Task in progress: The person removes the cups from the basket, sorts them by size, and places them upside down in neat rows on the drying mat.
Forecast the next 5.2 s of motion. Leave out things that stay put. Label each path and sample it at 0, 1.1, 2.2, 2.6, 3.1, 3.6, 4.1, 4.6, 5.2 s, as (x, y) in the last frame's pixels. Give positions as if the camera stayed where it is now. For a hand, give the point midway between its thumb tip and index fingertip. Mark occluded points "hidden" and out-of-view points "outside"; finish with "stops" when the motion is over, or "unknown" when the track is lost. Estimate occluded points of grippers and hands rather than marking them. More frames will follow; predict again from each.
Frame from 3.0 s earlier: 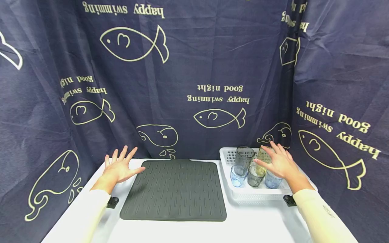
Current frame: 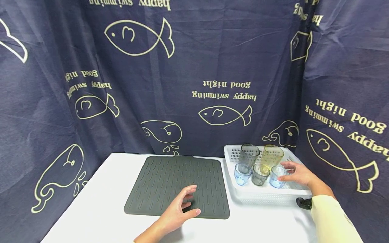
small blue glass: (278, 177) (278, 177) (281, 174) (280, 172) (268, 173) (251, 179) (236, 183) (224, 188) (219, 190)
left hand: (198, 199) (202, 198) (201, 195) (205, 193) (211, 191) (215, 192) stops
right hand: (282, 173) (282, 176) (283, 172) (283, 170) (269, 172) (252, 179) (237, 183) (227, 190) (218, 192)

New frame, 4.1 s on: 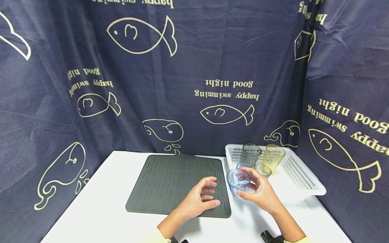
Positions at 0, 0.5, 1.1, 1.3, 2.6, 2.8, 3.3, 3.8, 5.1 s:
small blue glass: (238, 182) (227, 187) (222, 189) (220, 190) (210, 192) (208, 193) (205, 194) (200, 189) (190, 176)
left hand: (219, 191) (216, 189) (217, 190) (216, 190) (202, 191) (200, 193) (198, 194) (181, 195) (142, 197)
right hand: (239, 182) (229, 189) (220, 191) (217, 192) (216, 192) (214, 194) (211, 195) (204, 190) (194, 176)

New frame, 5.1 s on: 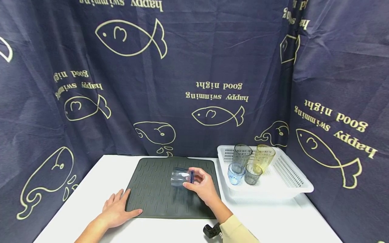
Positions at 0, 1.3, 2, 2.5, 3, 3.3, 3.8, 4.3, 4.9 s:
small blue glass: (182, 178) (173, 169) (164, 168) (157, 168) (154, 170) (153, 171) (152, 170) stops
right hand: (186, 178) (176, 168) (163, 168) (158, 166) (154, 167) stops

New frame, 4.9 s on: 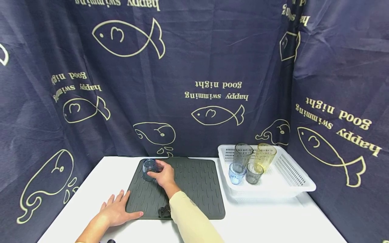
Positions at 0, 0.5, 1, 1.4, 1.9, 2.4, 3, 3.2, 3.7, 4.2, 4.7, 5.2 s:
right hand: (151, 168) (161, 169) (170, 171) (179, 178) (196, 186) (214, 191) (238, 185) (245, 181) (257, 171) (262, 164) (260, 164) (258, 166)

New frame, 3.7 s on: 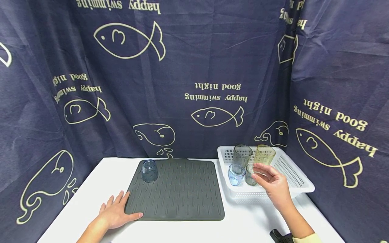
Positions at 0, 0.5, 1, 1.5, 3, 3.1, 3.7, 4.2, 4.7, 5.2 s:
left hand: (133, 205) (134, 204) (134, 204) (133, 204) (166, 202) (168, 203) (176, 203) (179, 201) (183, 198) (183, 197)
right hand: (256, 171) (261, 164) (259, 165) (257, 167) (256, 172) (256, 172) (254, 172) (254, 173) (255, 170) (256, 170)

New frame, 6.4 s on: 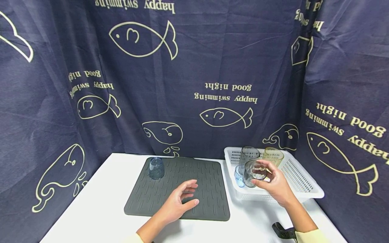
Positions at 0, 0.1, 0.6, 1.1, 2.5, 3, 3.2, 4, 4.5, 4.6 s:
small gray glass: (255, 173) (252, 174) (238, 182) (225, 189) (214, 196) (213, 196) (212, 196) (208, 196) stops
left hand: (198, 192) (198, 191) (202, 192) (203, 192) (210, 195) (208, 197) (207, 196) (200, 196) stops
right hand: (255, 172) (253, 173) (238, 180) (227, 190) (212, 199) stops

